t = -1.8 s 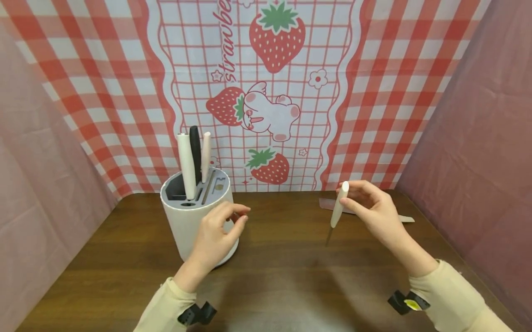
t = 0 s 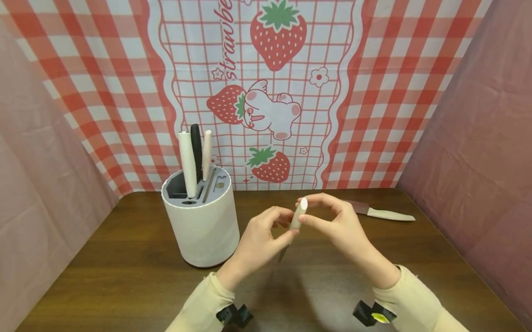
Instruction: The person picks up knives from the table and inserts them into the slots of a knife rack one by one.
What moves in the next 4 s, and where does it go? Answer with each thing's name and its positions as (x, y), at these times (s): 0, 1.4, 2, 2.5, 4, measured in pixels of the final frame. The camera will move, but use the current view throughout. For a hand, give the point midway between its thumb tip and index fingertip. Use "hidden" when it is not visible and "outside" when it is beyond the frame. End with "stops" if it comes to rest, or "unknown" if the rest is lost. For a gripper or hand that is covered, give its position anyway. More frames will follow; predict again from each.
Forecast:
small cream-handled paring knife: (296, 221) (267, 208) (237, 201) (216, 192) (173, 178)
left hand: (301, 224) (273, 211) (243, 199) (222, 194) (174, 175)
right hand: (304, 209) (328, 199) (344, 202) (346, 203) (363, 205)

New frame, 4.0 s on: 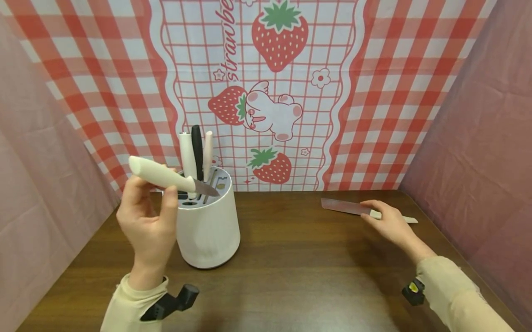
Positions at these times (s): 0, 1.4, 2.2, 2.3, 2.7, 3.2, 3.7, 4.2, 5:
small cream-handled paring knife: (173, 179) (170, 178) (178, 176) (182, 175) (186, 174) (190, 175) (192, 178) stops
left hand: (174, 177) (170, 176) (181, 177) (183, 177) (190, 175) (195, 177) (197, 181) stops
right hand: (364, 207) (388, 214) (395, 220) (396, 221) (400, 223) (400, 226) (400, 227) (401, 221) (401, 211)

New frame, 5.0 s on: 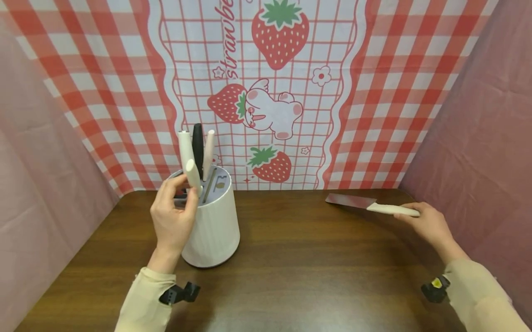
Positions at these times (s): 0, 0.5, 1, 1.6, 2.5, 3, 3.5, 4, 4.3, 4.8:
small cream-handled paring knife: (194, 177) (193, 178) (193, 179) (193, 180) (192, 187) (190, 191) stops
broad-bladed cream-handled knife: (372, 206) (371, 203) (369, 200) (365, 194) (359, 192) (360, 195) (352, 199) (337, 208) (329, 213) (310, 218)
left hand: (197, 181) (197, 182) (197, 183) (197, 185) (189, 184) (185, 185) (186, 193) (209, 203) (232, 209) (272, 214)
right hand: (402, 210) (400, 205) (397, 198) (391, 187) (379, 173) (374, 171) (364, 174) (348, 178) (339, 181) (319, 188)

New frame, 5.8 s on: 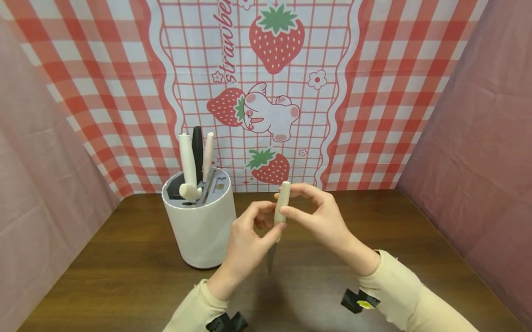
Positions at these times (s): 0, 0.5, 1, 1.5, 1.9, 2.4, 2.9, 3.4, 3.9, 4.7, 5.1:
broad-bladed cream-handled knife: (278, 226) (273, 224) (258, 219) (244, 210) (227, 197) (214, 187) (200, 183) (189, 175) (185, 172) (193, 170) (195, 173)
left hand: (286, 214) (280, 214) (265, 204) (249, 199) (234, 191) (220, 182) (204, 180) (193, 176) (187, 170) (195, 167) (201, 167)
right hand: (285, 199) (284, 197) (291, 191) (286, 194) (284, 198) (280, 205) (268, 213) (248, 212) (240, 213) stops

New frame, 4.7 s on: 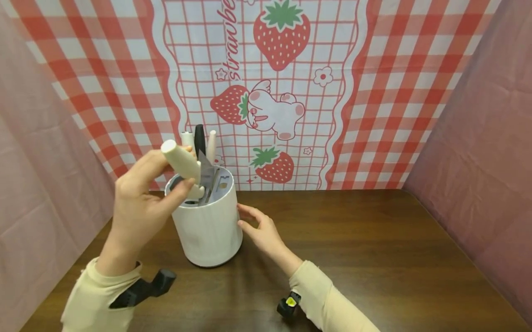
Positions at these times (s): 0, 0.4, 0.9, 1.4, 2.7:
broad-bladed cream-handled knife: (194, 170) (197, 172) (203, 174) (205, 176) (211, 170)
left hand: (197, 166) (203, 166) (209, 170) (213, 177) (213, 179)

